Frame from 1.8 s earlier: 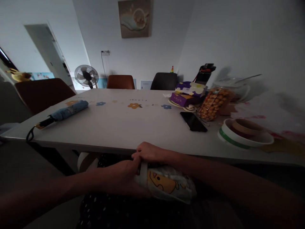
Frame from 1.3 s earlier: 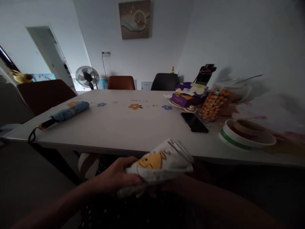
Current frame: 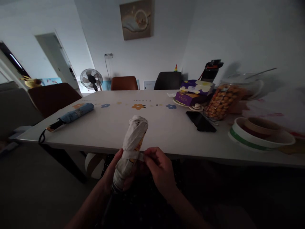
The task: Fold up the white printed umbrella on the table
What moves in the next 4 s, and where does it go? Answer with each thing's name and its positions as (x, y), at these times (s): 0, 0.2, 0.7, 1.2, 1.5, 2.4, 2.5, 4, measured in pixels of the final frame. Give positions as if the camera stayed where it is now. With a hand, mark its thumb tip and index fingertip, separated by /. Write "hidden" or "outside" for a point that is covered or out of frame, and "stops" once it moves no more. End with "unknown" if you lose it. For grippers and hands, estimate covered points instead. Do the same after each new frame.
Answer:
white printed folding umbrella: (130, 155) (136, 153) (142, 145) (143, 141) (139, 133) (138, 140) (137, 139) (138, 112)
left hand: (123, 149)/(134, 170) (130, 152)/(137, 159) (140, 159)/(130, 144) (133, 161)/(139, 157) (132, 153)/(135, 161) (124, 162)/(122, 151) (124, 163)/(123, 152) (121, 129)/(119, 129)
right hand: (146, 156)/(145, 156) (145, 155)/(146, 155) (143, 152)/(143, 145) (148, 137)/(145, 136) (147, 124)/(139, 127) (145, 137)/(148, 139) (141, 139)/(146, 145) (141, 111)/(142, 118)

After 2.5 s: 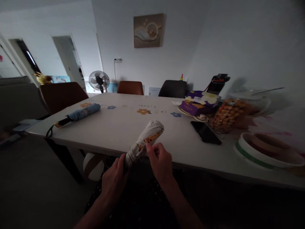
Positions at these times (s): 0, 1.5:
white printed folding umbrella: (142, 144) (145, 117)
left hand: (127, 166)/(126, 156) (126, 133)/(124, 132)
right hand: (147, 144)/(151, 151) (149, 116)/(149, 123)

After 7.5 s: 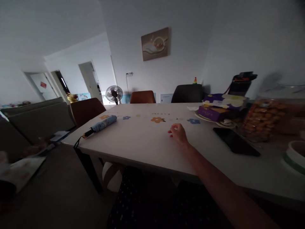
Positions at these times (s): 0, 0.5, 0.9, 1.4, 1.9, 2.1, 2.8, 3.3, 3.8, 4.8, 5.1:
white printed folding umbrella: hidden hidden hidden (156, 126) (152, 119) (155, 125) (153, 124) stops

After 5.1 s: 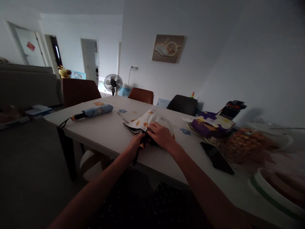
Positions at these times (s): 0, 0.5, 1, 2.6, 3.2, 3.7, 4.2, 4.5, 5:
white printed folding umbrella: (152, 124) (153, 128) (159, 126) (153, 130) (156, 132) (152, 130) (154, 130) (155, 133) (151, 129)
left hand: (146, 134)/(148, 136) (145, 136)/(148, 137) (146, 136)/(148, 138) (147, 138)/(150, 140) (148, 138)/(151, 140) (149, 139)/(153, 141) (154, 138)/(155, 144) (149, 137)/(154, 143) (148, 136)/(152, 142)
right hand: (148, 132)/(146, 129) (162, 114)/(159, 112) (175, 103)/(171, 101) (169, 135)/(168, 139) (159, 109)/(161, 110) (151, 105)/(152, 107) (149, 102)/(148, 103) (153, 108)/(156, 102) (156, 146)/(159, 134)

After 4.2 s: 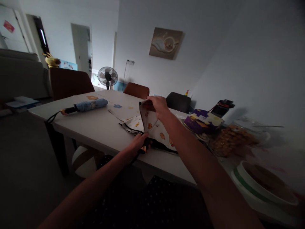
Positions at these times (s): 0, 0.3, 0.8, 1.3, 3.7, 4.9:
white printed folding umbrella: (150, 125) (150, 128) (147, 124) (150, 118) (156, 113) (165, 125)
left hand: (150, 133)/(150, 140) (145, 132)/(149, 139) (143, 132)/(148, 137) (138, 128)/(142, 131) (160, 135)/(158, 143) (164, 144)/(161, 144)
right hand: (146, 97)/(145, 98) (150, 103)/(152, 98) (152, 141)/(154, 130) (173, 131)/(173, 122) (155, 140)/(154, 146) (170, 101)/(164, 104)

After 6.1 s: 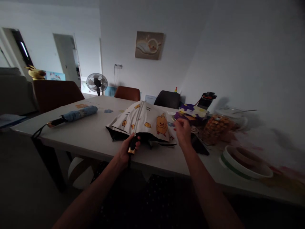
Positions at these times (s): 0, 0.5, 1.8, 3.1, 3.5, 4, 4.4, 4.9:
left hand: (135, 134)/(139, 139) (132, 134)/(134, 136) (144, 132)/(148, 131) (145, 129)/(147, 131) (144, 130)/(145, 132) stops

